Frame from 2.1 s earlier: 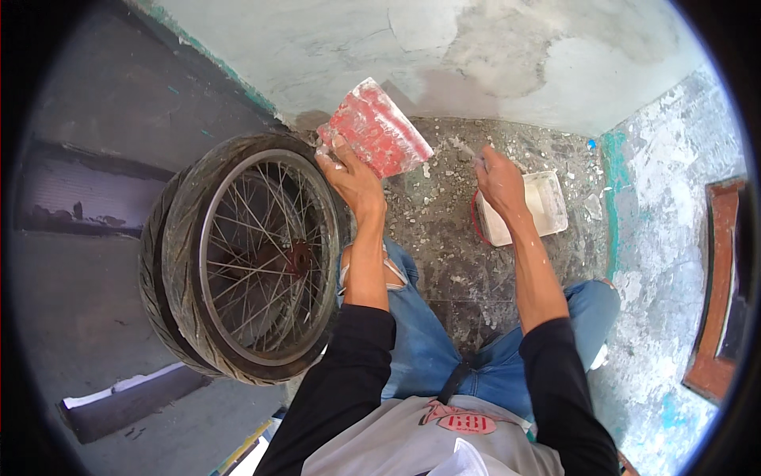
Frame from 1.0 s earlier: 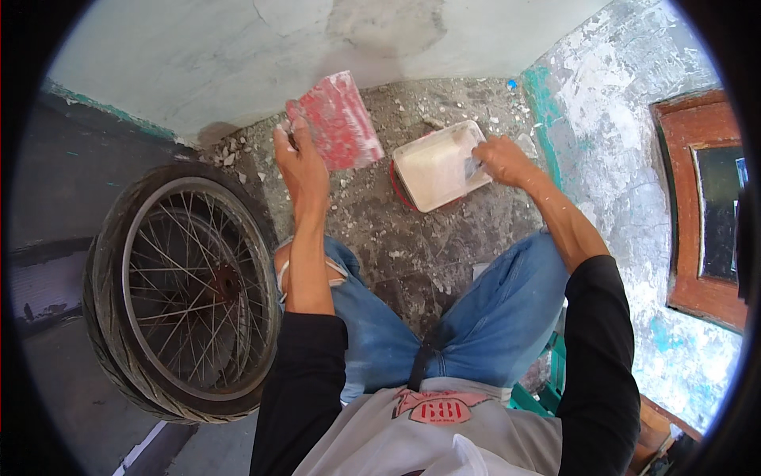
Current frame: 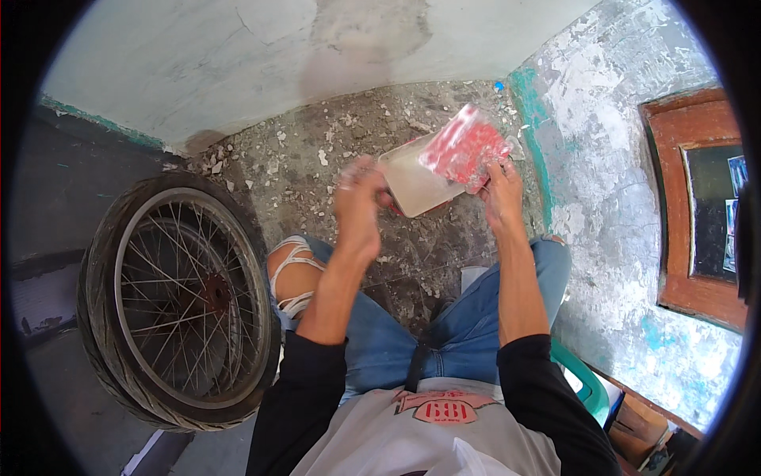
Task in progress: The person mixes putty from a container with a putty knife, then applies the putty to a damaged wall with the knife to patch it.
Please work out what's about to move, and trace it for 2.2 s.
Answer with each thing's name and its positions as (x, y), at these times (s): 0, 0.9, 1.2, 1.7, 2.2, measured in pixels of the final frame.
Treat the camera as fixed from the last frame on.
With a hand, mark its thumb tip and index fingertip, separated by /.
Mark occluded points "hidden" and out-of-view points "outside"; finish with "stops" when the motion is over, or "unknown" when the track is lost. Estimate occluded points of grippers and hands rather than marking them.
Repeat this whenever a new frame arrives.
wide red plastic scraper: (466, 149) (424, 168) (424, 169) (434, 170) (431, 174)
left hand: (377, 168)/(373, 162) (336, 151)/(341, 143) (340, 147)/(345, 142) (338, 143)/(344, 137) (263, 139)/(256, 132)
right hand: (486, 161)/(482, 155) (429, 161)/(426, 157) (430, 157)/(422, 148) (443, 178)/(439, 167) (444, 191)/(445, 181)

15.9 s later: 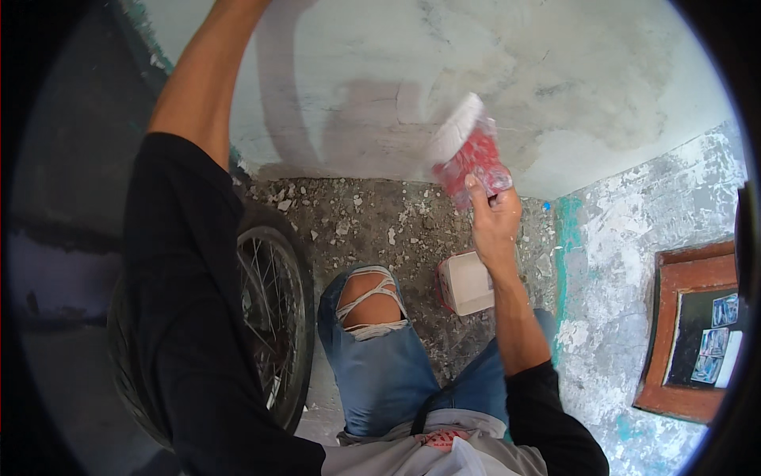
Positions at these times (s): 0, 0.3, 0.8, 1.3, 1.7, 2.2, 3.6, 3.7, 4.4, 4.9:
wide red plastic scraper: (468, 152) (397, 96) (445, 129) (456, 137) (438, 105) outside (512, 203) (518, 200) (541, 142) (501, 154)
right hand: (474, 181)/(475, 167) (421, 139)/(400, 120) (452, 168)/(432, 151) (456, 162)/(438, 147) (435, 143)/(421, 128) outside (516, 203)/(518, 198) (518, 196)/(519, 193) (546, 137)/(546, 134) (514, 168)/(512, 156)

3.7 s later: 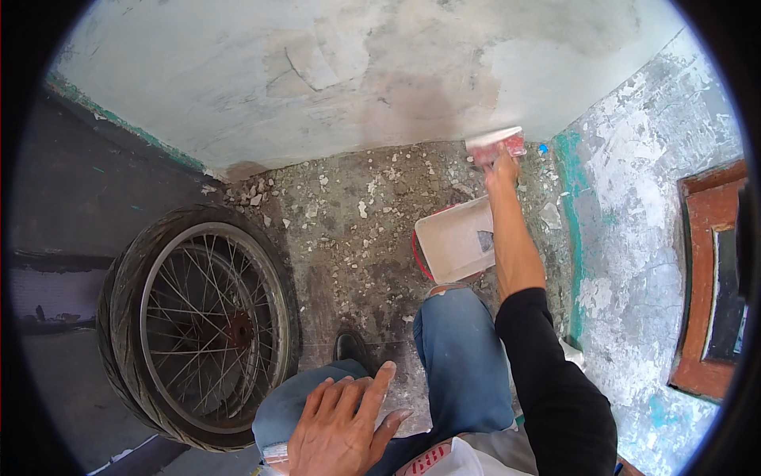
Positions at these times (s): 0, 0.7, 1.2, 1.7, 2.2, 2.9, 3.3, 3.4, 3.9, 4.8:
wide red plastic scraper: (495, 146) (479, 66) (419, 89) (378, 159) (373, 98) (568, 105) (648, 48) (631, 23) (634, 49) outside
left hand: (398, 418)/(385, 366) (406, 396)/(381, 348) (395, 400)/(370, 351) (381, 406)/(364, 353) (385, 397)/(362, 347) (379, 372)/(352, 327) (371, 361)/(346, 319) (377, 358)/(353, 316) (385, 386)/(363, 344) (440, 368)/(434, 320)
right hand: (493, 142)/(495, 139) (480, 57)/(484, 56) (437, 100)/(438, 90) (377, 160)/(378, 155) (376, 89)/(376, 88) (579, 120)/(574, 115) (635, 54)/(638, 54) (612, 29)/(622, 24) (609, 56)/(611, 56) (627, 26)/(621, 7)

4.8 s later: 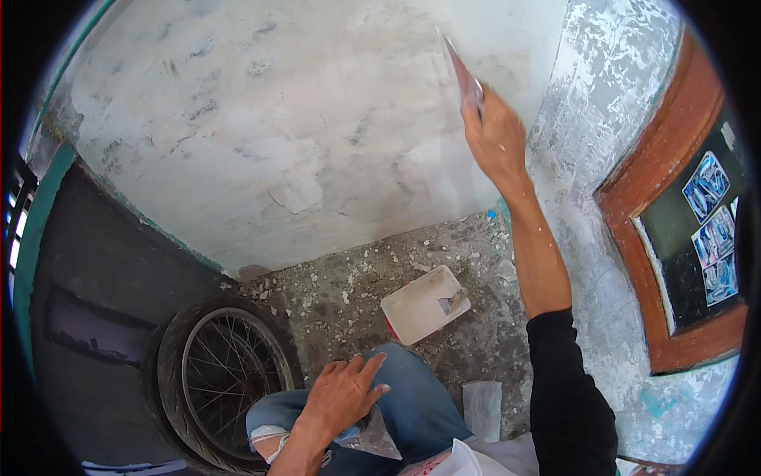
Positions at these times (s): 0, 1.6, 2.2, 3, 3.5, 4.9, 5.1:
wide red plastic scraper: (463, 74) (351, 97) (406, 77) (376, 68) (444, 39) (204, 87) (231, 66)
left hand: (386, 389)/(378, 356) (399, 381)/(391, 347) (398, 386)/(390, 351) (399, 386)/(390, 354) (400, 391)/(391, 358) (402, 380)/(395, 347) (402, 378)/(395, 344)
right hand: (467, 102)/(465, 84) (370, 108)/(350, 88) (427, 91)/(406, 71) (414, 93)/(381, 72) (478, 63)/(446, 48) (201, 78)/(214, 74) (233, 45)/(243, 32)

